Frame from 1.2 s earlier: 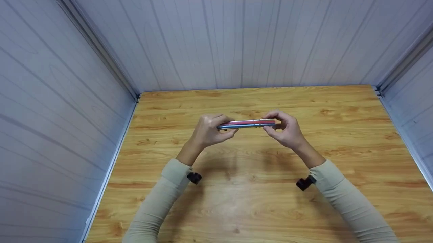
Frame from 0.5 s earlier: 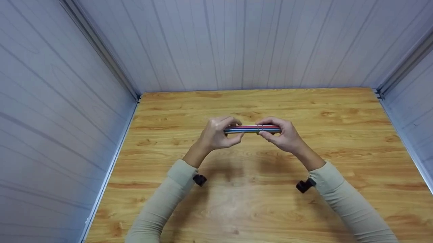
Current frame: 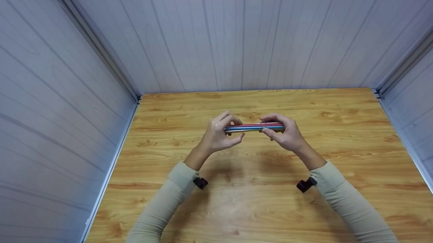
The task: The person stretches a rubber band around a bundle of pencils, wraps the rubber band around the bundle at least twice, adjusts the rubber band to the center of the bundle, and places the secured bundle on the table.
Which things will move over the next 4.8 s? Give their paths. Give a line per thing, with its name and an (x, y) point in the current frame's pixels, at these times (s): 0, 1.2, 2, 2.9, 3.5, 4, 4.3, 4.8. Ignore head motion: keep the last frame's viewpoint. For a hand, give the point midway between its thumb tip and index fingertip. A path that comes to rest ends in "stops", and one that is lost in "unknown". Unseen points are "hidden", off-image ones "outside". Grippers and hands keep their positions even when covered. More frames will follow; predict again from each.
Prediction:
yellow rubber band: (262, 126) (262, 127) (261, 128) (259, 127) (258, 127) (257, 129) (256, 130) (250, 126)
right hand: (260, 124) (262, 127) (261, 128) (260, 128) (256, 127) (256, 129) (253, 129) (261, 126)

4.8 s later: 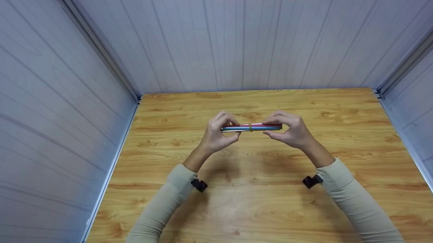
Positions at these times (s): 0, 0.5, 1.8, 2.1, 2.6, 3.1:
bundle of colored pencils: (252, 127) (252, 127) (252, 129) (250, 135) (249, 139) (249, 139)
yellow rubber band: (250, 127) (254, 127) (253, 129) (251, 135) (251, 139) (250, 139)
left hand: (237, 127) (240, 127) (236, 129) (234, 135) (234, 139) (234, 139)
right hand: (261, 127) (261, 124) (260, 128) (258, 133) (258, 137) (258, 137)

